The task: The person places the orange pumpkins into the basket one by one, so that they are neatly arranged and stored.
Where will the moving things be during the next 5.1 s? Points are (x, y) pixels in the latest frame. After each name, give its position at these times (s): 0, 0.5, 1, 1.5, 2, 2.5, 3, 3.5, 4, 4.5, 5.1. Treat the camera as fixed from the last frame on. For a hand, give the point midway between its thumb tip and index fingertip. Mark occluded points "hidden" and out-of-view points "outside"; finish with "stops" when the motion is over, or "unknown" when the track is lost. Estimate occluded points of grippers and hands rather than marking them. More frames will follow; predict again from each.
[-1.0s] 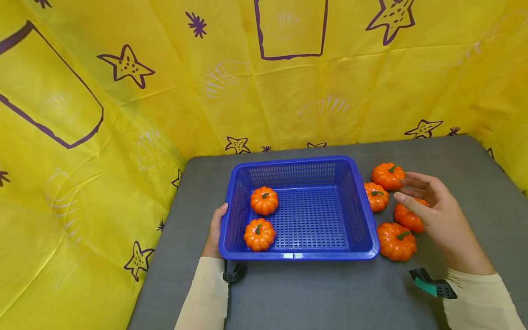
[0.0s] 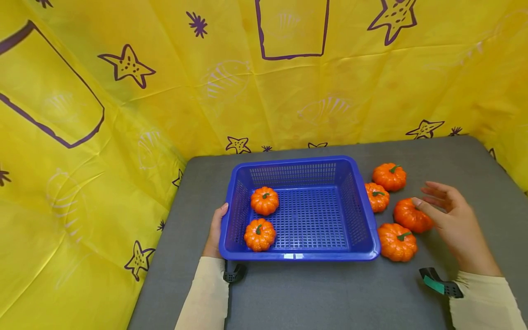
small orange pumpkin: (412, 215) (412, 215) (413, 214) (413, 214) (415, 212) (417, 208) (416, 203) (411, 201) (402, 198) (388, 195) (370, 190)
right hand: (419, 193) (411, 201) (408, 205) (409, 205) (411, 203) (414, 199) (414, 193) (409, 192) (402, 190) (387, 187) (365, 184)

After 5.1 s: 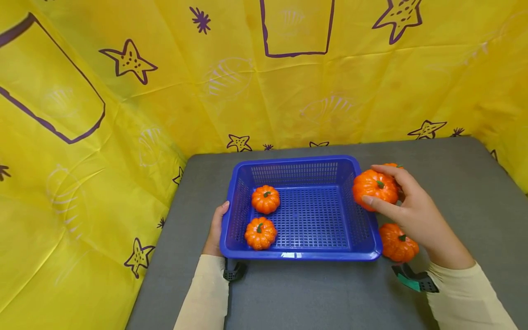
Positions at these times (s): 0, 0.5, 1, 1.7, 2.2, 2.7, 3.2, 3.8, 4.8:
small orange pumpkin: (375, 190) (359, 184) (338, 182) (314, 177) (301, 172) (295, 174) (293, 181) (292, 189) (295, 195)
right hand: (368, 183) (351, 177) (329, 176) (304, 172) (291, 166) (286, 168) (284, 177) (284, 186) (286, 193)

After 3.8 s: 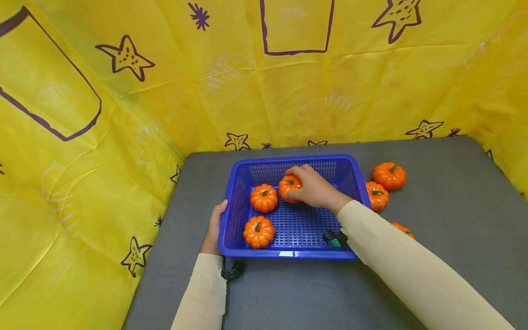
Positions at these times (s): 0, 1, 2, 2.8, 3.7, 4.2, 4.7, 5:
right hand: (283, 185) (285, 192) (285, 179) (285, 163) (308, 143) (322, 146) (337, 153) (348, 156)

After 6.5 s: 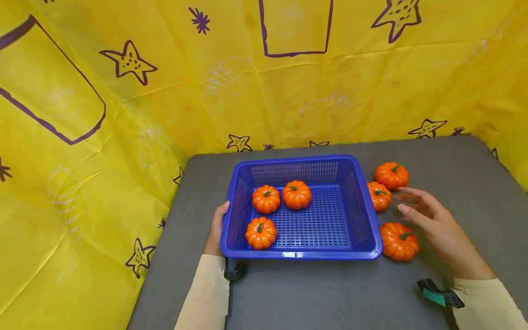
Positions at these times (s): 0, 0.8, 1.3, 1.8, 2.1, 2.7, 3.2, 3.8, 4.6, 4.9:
small orange pumpkin: (399, 241) (399, 241) (399, 243) (399, 241) (399, 238) (400, 231) (405, 228) (409, 224) (404, 221) (398, 219)
right hand: (399, 201) (392, 223) (391, 231) (390, 234) (392, 231) (398, 224) (404, 219) (407, 216) (404, 212) (399, 212)

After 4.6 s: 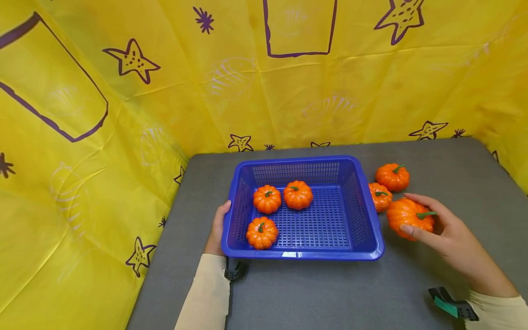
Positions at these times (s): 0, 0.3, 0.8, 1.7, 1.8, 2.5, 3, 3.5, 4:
small orange pumpkin: (410, 219) (406, 218) (397, 217) (376, 222) (375, 222) (356, 222) (341, 220) (328, 220) (315, 223)
right hand: (405, 213) (401, 213) (393, 213) (373, 220) (370, 220) (349, 221) (334, 219) (319, 219) (304, 224)

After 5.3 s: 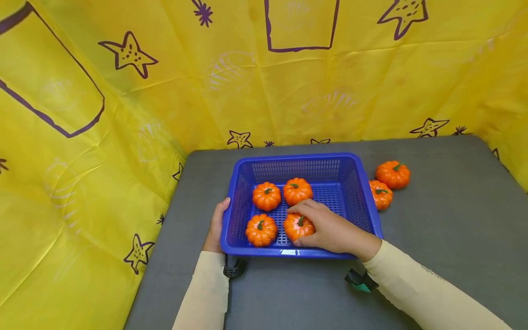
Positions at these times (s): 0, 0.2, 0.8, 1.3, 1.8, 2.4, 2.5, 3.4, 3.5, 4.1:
right hand: (287, 229) (288, 231) (290, 233) (291, 227) (292, 220) (296, 212) (299, 210) (323, 198) (329, 195) (361, 177)

